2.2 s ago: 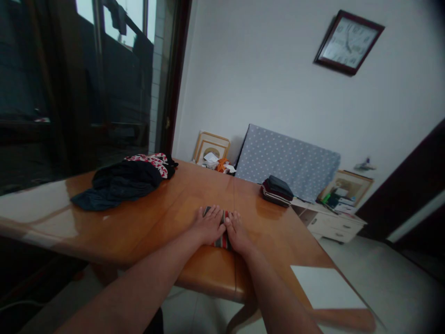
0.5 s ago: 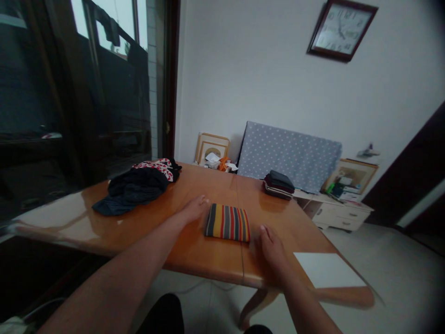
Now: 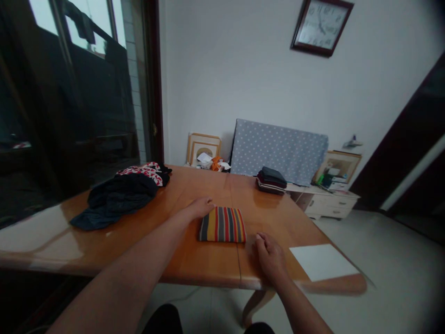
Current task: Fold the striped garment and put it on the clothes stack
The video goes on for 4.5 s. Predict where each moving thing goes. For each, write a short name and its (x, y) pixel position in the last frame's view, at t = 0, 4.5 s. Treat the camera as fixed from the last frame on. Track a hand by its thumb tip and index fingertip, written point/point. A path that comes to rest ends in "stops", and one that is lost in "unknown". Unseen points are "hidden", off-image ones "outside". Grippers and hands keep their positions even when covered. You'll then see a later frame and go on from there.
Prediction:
folded multicolored striped garment: (222, 225) (272, 165)
left hand: (215, 206)/(214, 202) (270, 163)/(269, 164)
right hand: (260, 238)/(256, 235) (282, 169)/(283, 170)

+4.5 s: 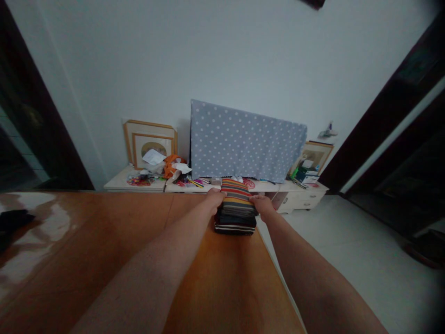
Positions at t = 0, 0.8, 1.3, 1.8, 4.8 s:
left hand: (231, 192)/(229, 193) (227, 191)/(219, 181) (240, 197)/(236, 190) (241, 203)/(237, 195) outside
right hand: (250, 199)/(251, 202) (250, 198)/(252, 201) (254, 196)/(253, 194) (239, 203)/(237, 196) outside

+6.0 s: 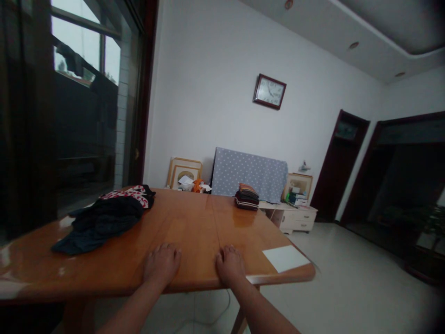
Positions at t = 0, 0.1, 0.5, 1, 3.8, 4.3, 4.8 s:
folded multicolored striped garment: (247, 188) (247, 188) (247, 188) (247, 188) (248, 178) (250, 181) (250, 177)
left hand: (179, 251)/(174, 255) (179, 251)/(174, 255) (179, 251)/(175, 254) (180, 251)/(175, 255) (250, 186)/(249, 187) (246, 181)/(248, 189) (245, 181)/(243, 182)
right hand: (221, 255)/(222, 252) (221, 254)/(222, 253) (221, 254)/(222, 252) (221, 254)/(222, 254) (252, 186)/(248, 190) (256, 187)/(255, 188) (257, 183)/(257, 183)

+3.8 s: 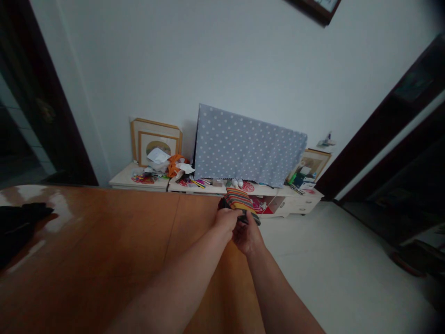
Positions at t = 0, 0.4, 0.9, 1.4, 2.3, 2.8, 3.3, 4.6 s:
folded multicolored striped garment: (241, 201) (243, 207) (246, 192) (243, 202) (242, 205) (244, 205) (244, 205) (240, 206)
left hand: (244, 213)/(241, 216) (236, 199)/(239, 213) (234, 196)/(232, 194) (236, 202)/(234, 201) (226, 194)/(226, 197) unknown
right hand: (247, 212)/(237, 220) (255, 213)/(254, 213) (259, 201)/(258, 199) (256, 209)/(257, 208) (260, 213)/(260, 214) (260, 213)/(260, 215) (259, 212)/(259, 213) (244, 206)/(242, 201)

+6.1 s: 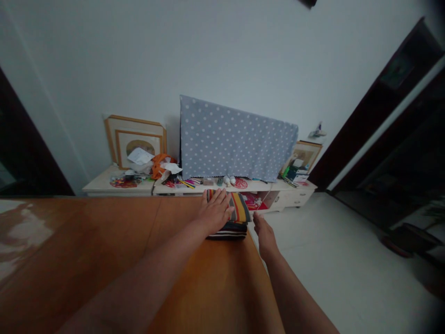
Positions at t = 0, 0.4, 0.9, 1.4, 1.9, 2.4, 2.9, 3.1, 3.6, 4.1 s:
left hand: (232, 208)/(231, 196) (225, 211)/(222, 202) (227, 209)/(225, 199) (196, 202)/(202, 200) (164, 260)/(176, 249) outside unknown
right hand: (261, 216)/(254, 211) (258, 229)/(253, 224) (251, 257)/(247, 250) (230, 306)/(230, 289) (215, 328)/(218, 301) outside unknown

